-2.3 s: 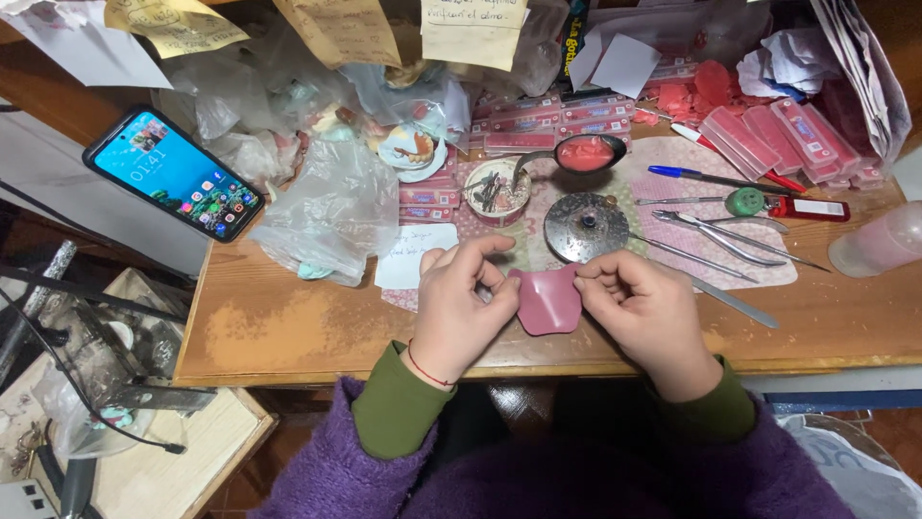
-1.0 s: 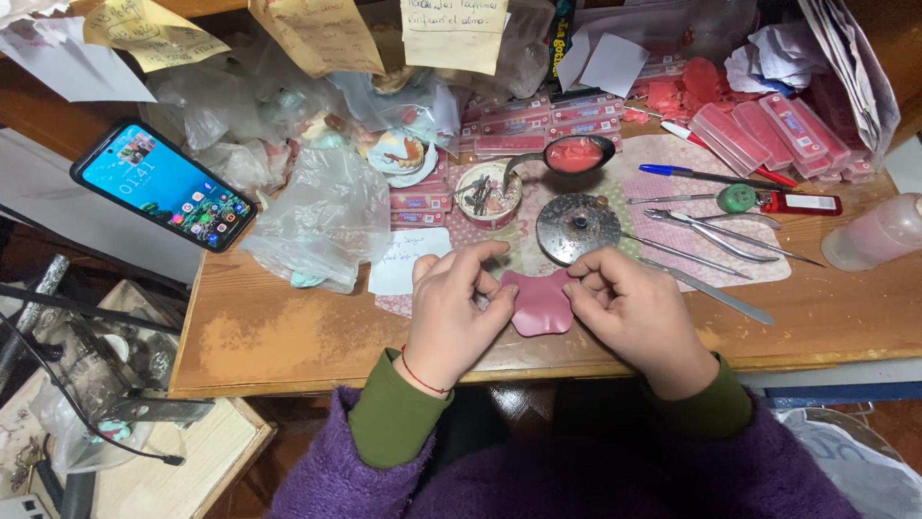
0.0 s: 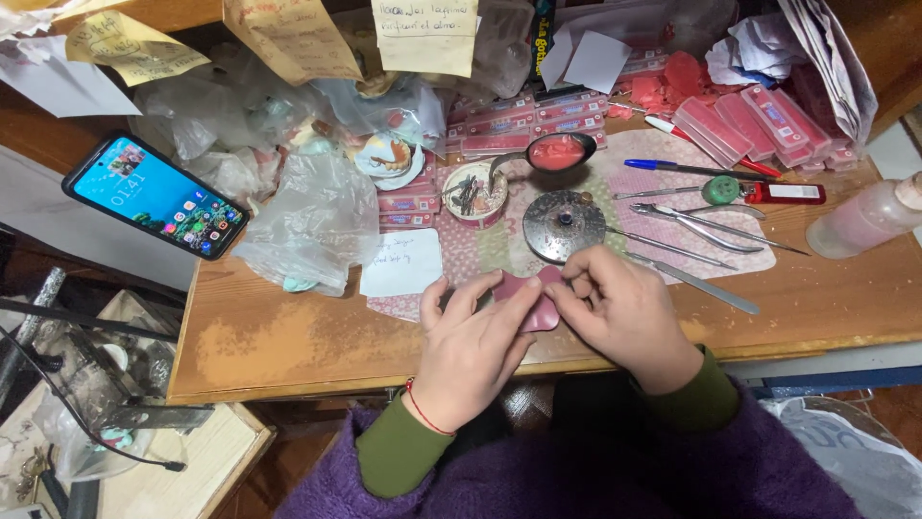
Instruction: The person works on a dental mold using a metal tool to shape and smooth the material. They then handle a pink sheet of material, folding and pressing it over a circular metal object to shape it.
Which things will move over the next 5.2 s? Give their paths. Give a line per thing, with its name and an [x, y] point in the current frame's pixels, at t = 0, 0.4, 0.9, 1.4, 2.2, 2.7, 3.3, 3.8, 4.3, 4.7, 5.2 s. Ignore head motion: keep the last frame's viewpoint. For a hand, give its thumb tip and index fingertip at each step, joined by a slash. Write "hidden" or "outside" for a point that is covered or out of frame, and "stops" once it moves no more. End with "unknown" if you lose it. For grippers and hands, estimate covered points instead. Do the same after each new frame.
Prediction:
pink wax sheet: [530, 301] [531, 300] [529, 300] [528, 295] [528, 296] [519, 314] [524, 322] [528, 322] [532, 336] [560, 367] [558, 369]
light teal dental mold: hidden hidden hidden hidden [559, 291] [547, 331] [556, 349] [555, 341] [554, 333] stops
left hand: [531, 334]/[537, 283] [528, 324]/[535, 278] [522, 328]/[529, 277] [525, 328]/[539, 289] [527, 329]/[549, 290] [498, 358]/[528, 327] [510, 370]/[537, 352] [499, 352]/[468, 265] [518, 337]/[507, 280] [540, 353]/[535, 286] [538, 353]/[529, 280]
right hand: [552, 288]/[576, 271] [538, 341]/[543, 317] [543, 332]/[536, 307] [549, 335]/[542, 317] [592, 292]/[584, 270] [550, 352]/[538, 290] [550, 362]/[543, 334] [554, 354]/[543, 329] [562, 403]/[552, 324] [552, 352]/[548, 314] [552, 349]/[550, 320]

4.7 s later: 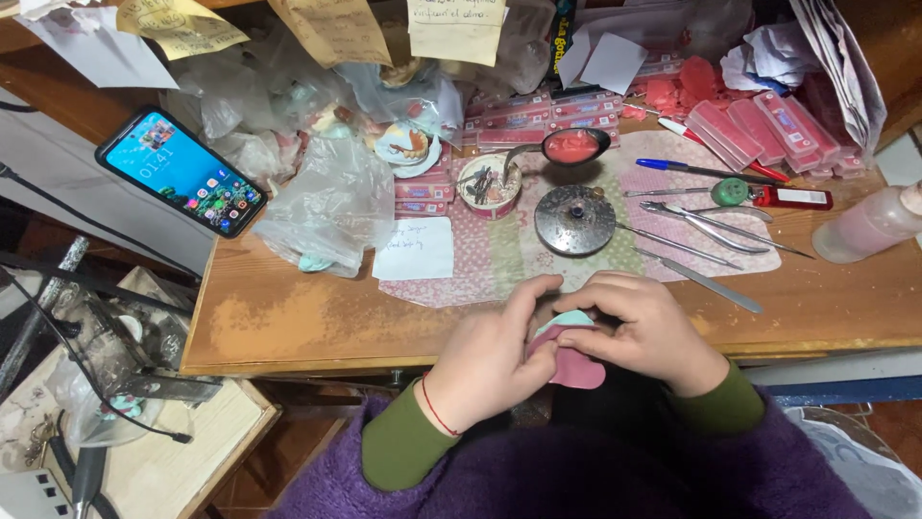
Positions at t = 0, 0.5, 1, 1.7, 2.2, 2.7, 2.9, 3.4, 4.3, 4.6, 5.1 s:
pink wax sheet: [571, 360] [569, 362] [560, 361] [574, 320] [575, 322] [576, 324] [598, 354] [572, 301] [566, 307] [561, 301] [561, 278]
light teal dental mold: [566, 321] [566, 323] [565, 323] [598, 280] hidden hidden hidden [593, 332] hidden hidden [528, 253]
translucent plastic torch bottle: [866, 226] [866, 226] [866, 226] [866, 226] [866, 226] [866, 226] [866, 226] [866, 226] [866, 226] [866, 226] [921, 228]
left hand: [552, 346]/[549, 280] [550, 346]/[545, 273] [544, 347]/[540, 272] [518, 290]/[522, 249] unknown
right hand: [563, 345]/[561, 309] [563, 343]/[563, 314] [562, 342]/[563, 318] [585, 307]/[589, 280] [562, 302]/[553, 281] [577, 333]/[563, 310] [595, 341]/[580, 321] [626, 295]/[605, 249] [583, 330]/[579, 307] [589, 323]/[579, 303] [869, 241]/outside

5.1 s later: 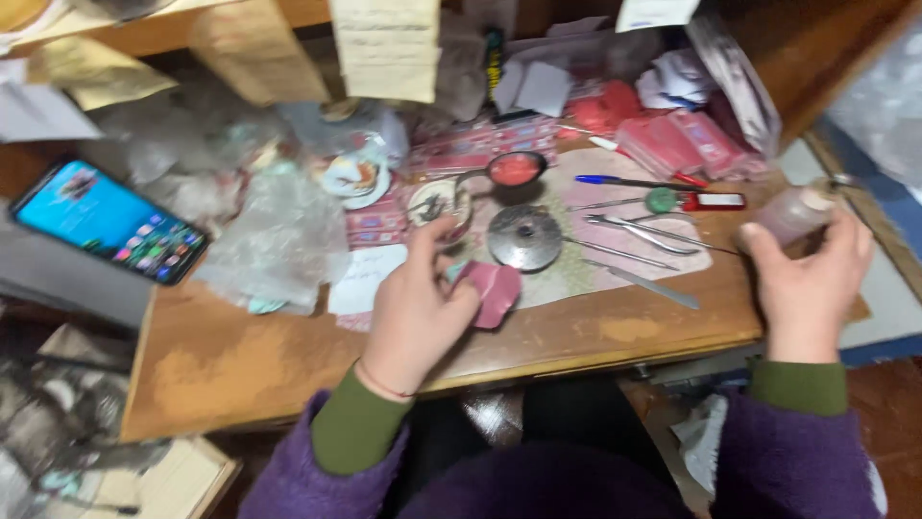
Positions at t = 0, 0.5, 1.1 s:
pink wax sheet: [490, 293] [471, 287] [460, 291]
light teal dental mold: [457, 272] [435, 278] [424, 281]
translucent plastic torch bottle: [791, 218] [554, 329] [529, 341]
left hand: [464, 287]/[448, 222] [445, 287]/[416, 216] [437, 289]/[404, 217]
right hand: [752, 233]/[831, 207] [540, 353]/[564, 294] [522, 363]/[528, 314]

